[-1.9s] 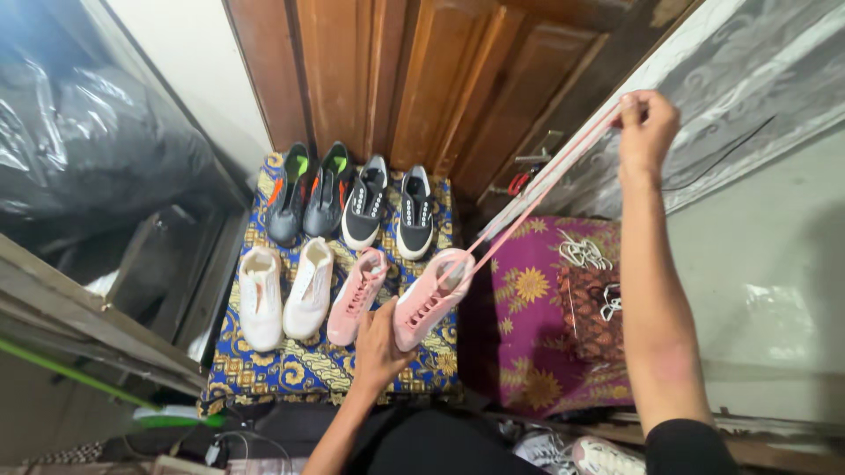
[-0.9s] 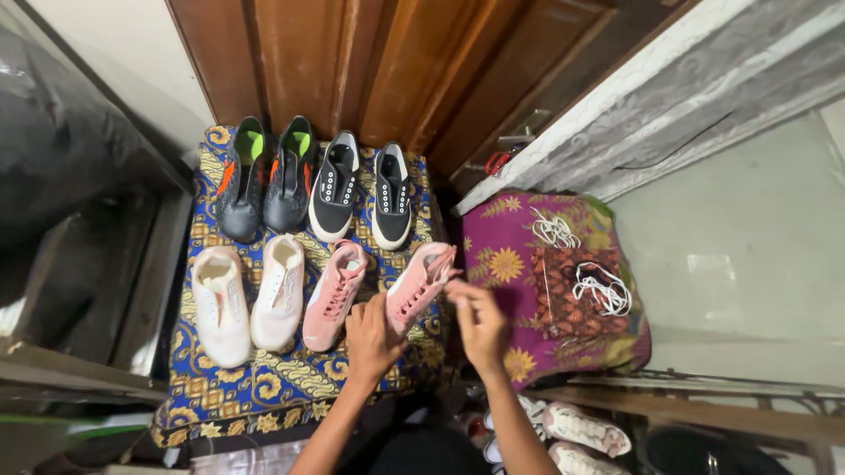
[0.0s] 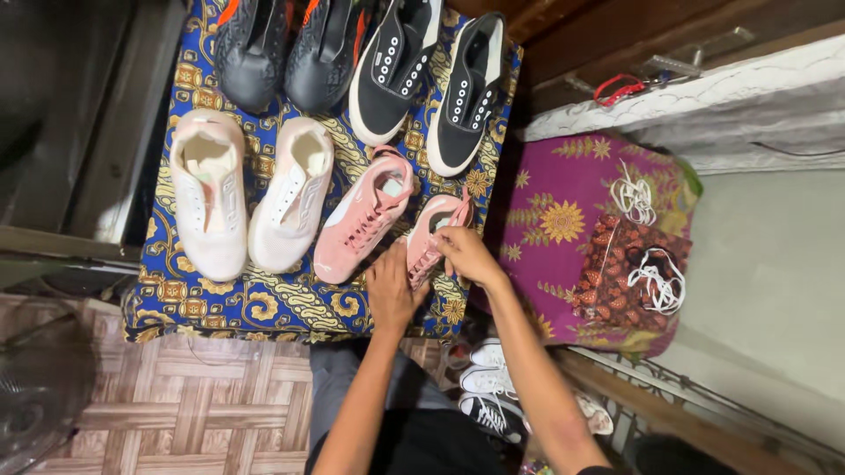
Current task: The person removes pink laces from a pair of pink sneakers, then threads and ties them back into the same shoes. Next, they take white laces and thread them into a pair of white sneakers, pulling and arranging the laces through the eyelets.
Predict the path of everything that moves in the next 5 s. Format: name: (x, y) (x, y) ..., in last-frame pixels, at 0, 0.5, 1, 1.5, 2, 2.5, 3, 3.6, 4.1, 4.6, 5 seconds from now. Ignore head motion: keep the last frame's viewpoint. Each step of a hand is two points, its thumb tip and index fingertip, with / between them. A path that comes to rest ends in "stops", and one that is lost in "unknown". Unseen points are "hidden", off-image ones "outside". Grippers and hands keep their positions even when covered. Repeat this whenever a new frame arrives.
pink sneaker: (433, 237) (420, 242) (408, 259) (410, 253) (429, 257) (439, 244) (463, 239) (417, 238) stops
pink sneaker: (364, 218) (364, 218) (369, 230) (369, 241) (383, 236) (390, 230) (374, 221) stops
white shoelace: (659, 281) (659, 281) (659, 281) (659, 281) (659, 281) (659, 281) (659, 281) (659, 281) (681, 323) (695, 331) outside
left hand: (426, 286)/(402, 242) (422, 286)/(385, 255) (373, 285)/(331, 262) (376, 301)/(345, 268) (371, 301)/(352, 246) (375, 262)/(363, 218) (460, 305)/(488, 277) (585, 316)/(615, 280) (602, 319)/(620, 285) (633, 321)/(646, 294) (619, 344)/(601, 343)
right hand: (433, 244)/(436, 252) (419, 241)/(419, 238) (408, 307)/(421, 289) (416, 289)/(425, 274) (399, 322)/(419, 303) (406, 319)/(441, 301) (430, 311)/(474, 297) (626, 329)/(658, 331) (667, 319)/(676, 315) (744, 340)/(742, 338) outside

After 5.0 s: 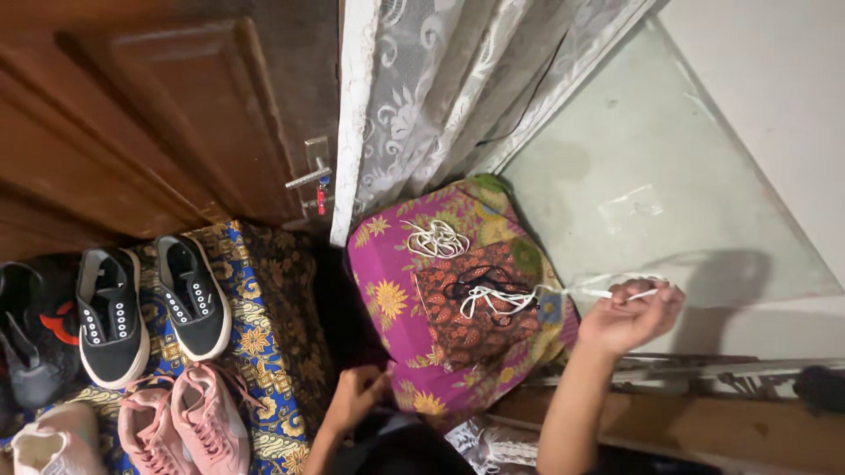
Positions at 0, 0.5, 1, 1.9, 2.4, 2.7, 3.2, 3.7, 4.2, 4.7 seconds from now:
white shoelace: (588, 288) (410, 343) (311, 427) outside outside outside outside outside (11, 434) (39, 420)
white sneaker: (59, 445) (59, 445) (59, 445) (59, 445) (59, 445) (59, 445) (34, 431) outside (43, 448) (67, 420)
left hand: (391, 374)/(384, 381) (393, 352)/(415, 320) outside outside outside outside outside outside (20, 441)/(20, 435) (66, 466)/(41, 443)
right hand: (663, 291)/(662, 292) (400, 385)/(395, 378) (466, 365)/(463, 365) outside outside outside outside outside outside outside

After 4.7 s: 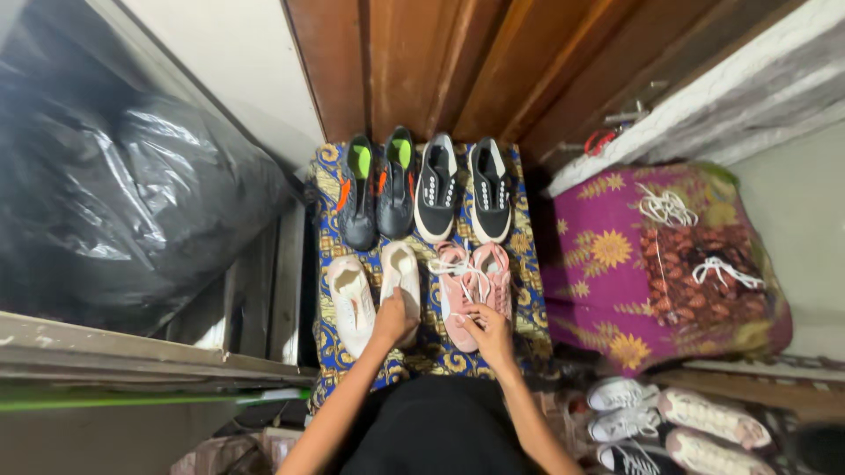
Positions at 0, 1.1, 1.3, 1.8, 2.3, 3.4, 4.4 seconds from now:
white shoelace: (462, 274) (458, 286) (457, 286) (464, 288) (458, 290) (459, 292) (464, 296)
white sneaker: (400, 288) (420, 304) (417, 308) (423, 311) (407, 309) (407, 318) (419, 316)
left hand: (414, 319)/(400, 296) (423, 319)/(434, 299) (422, 322)/(426, 300) (423, 328)/(428, 300) (415, 325)/(421, 315) (405, 335)/(411, 329) (398, 315)/(398, 301)
right hand: (460, 320)/(461, 314) (454, 321)/(456, 314) (449, 326)/(451, 320) (444, 333)/(447, 329) (429, 339)/(425, 338) (420, 345)/(431, 339) (480, 269)/(483, 264)

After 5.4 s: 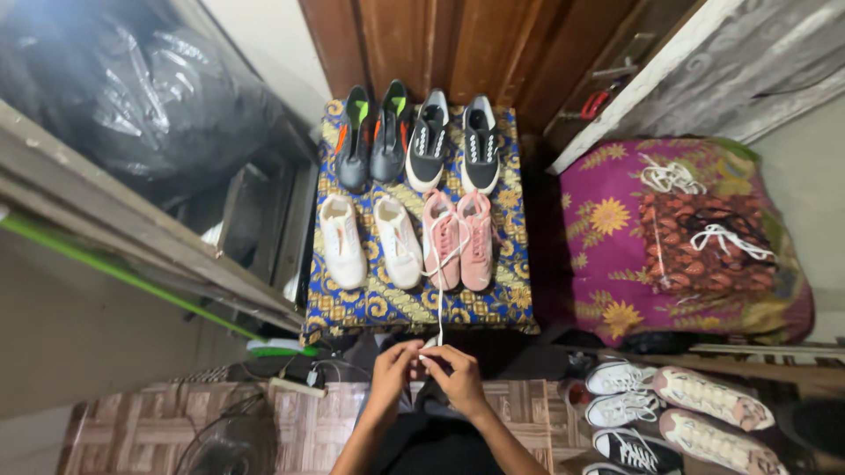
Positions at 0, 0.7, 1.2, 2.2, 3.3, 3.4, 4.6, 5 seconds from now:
white shoelace: (440, 284) (415, 379) (395, 318) (413, 306) (393, 252) (392, 250) (381, 227) (382, 227)
white sneaker: (397, 241) (397, 241) (397, 241) (387, 230) (385, 222) (384, 220) (380, 215) (377, 214)
left hand: (413, 350)/(422, 346) (325, 312)/(326, 298) (347, 302)/(349, 292) (379, 258)/(380, 259) (389, 250)/(376, 244) (394, 251)/(376, 244) (382, 230)/(374, 226) (387, 230)/(371, 223)
right hand: (427, 360)/(425, 350) (436, 394)/(429, 386) (432, 292)/(425, 299) (398, 248)/(396, 252) (393, 244)/(395, 243) (392, 242)/(394, 238) (382, 221)/(378, 216) (386, 226)/(390, 219)

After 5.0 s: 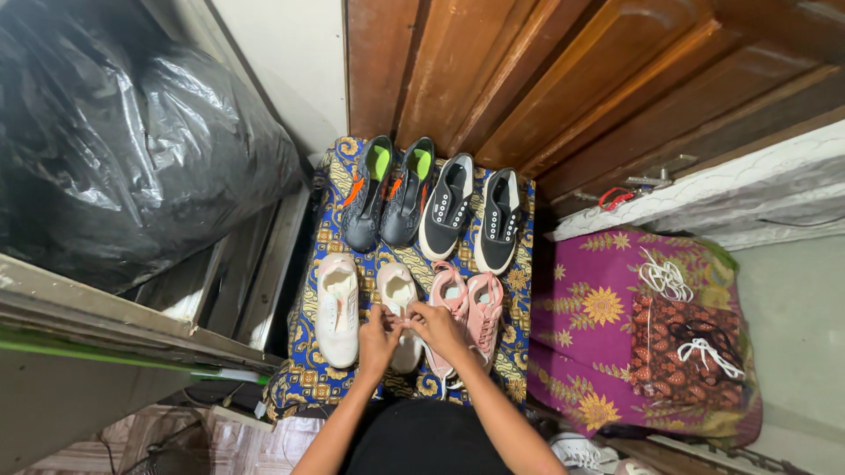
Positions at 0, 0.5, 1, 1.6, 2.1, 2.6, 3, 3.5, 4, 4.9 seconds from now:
white shoelace: (400, 322) (397, 324) (395, 331) (418, 337) (435, 321) (437, 325) (436, 318) (429, 312) (475, 248) (457, 303)
white sneaker: (400, 311) (398, 311) (396, 306) (399, 321) (401, 322) (406, 321) (403, 318) (405, 314) (403, 322) (405, 337)
left hand: (403, 324)/(388, 313) (403, 328)/(391, 309) (403, 334)/(390, 315) (401, 368)/(412, 326) (404, 364)/(408, 324) (406, 365)/(392, 361) (404, 360)/(410, 337) (419, 360)/(387, 316) (414, 369)/(388, 330) (399, 361)/(401, 352)
right hand: (406, 325)/(410, 316) (404, 328)/(400, 322) (407, 332)/(408, 328) (428, 326)/(433, 322) (483, 288)/(484, 290) (473, 286)/(473, 288) (476, 282)/(476, 284) (480, 256)/(477, 260) (574, 128)/(570, 134) (508, 248)/(509, 219)

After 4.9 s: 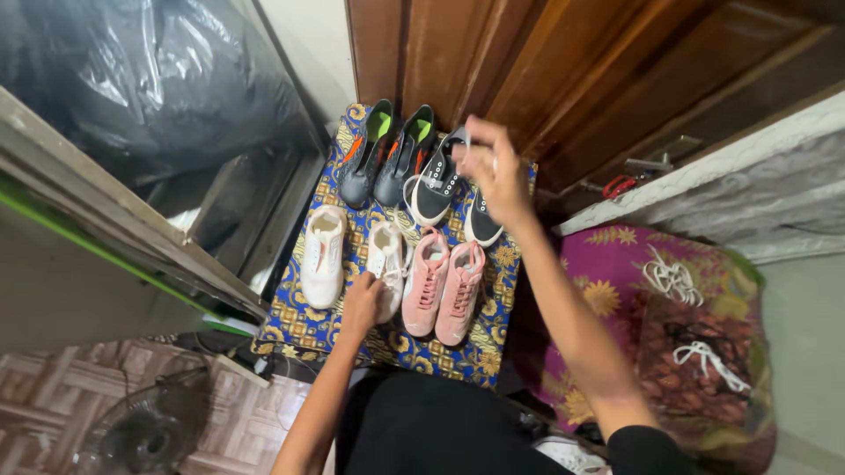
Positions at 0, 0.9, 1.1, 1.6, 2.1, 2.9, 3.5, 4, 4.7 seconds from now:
white shoelace: (420, 211) (390, 262) (398, 259) (405, 260) (391, 251) (383, 243) (384, 260) (384, 266) (389, 261)
left hand: (379, 295)/(381, 286) (373, 256)/(375, 257) (384, 257)/(385, 255) (394, 256)/(387, 251) (381, 263)/(381, 260) (387, 270)/(386, 258) (385, 277)/(384, 268) (388, 272)/(383, 271) (388, 265)/(386, 264)
right hand: (470, 161)/(474, 134) (384, 286)/(392, 287) (388, 293)/(394, 294) (380, 300)/(394, 297) (379, 300)/(395, 291) (386, 299)/(389, 295) (387, 292)/(388, 293) (390, 292)/(391, 294) (382, 286)/(391, 291)

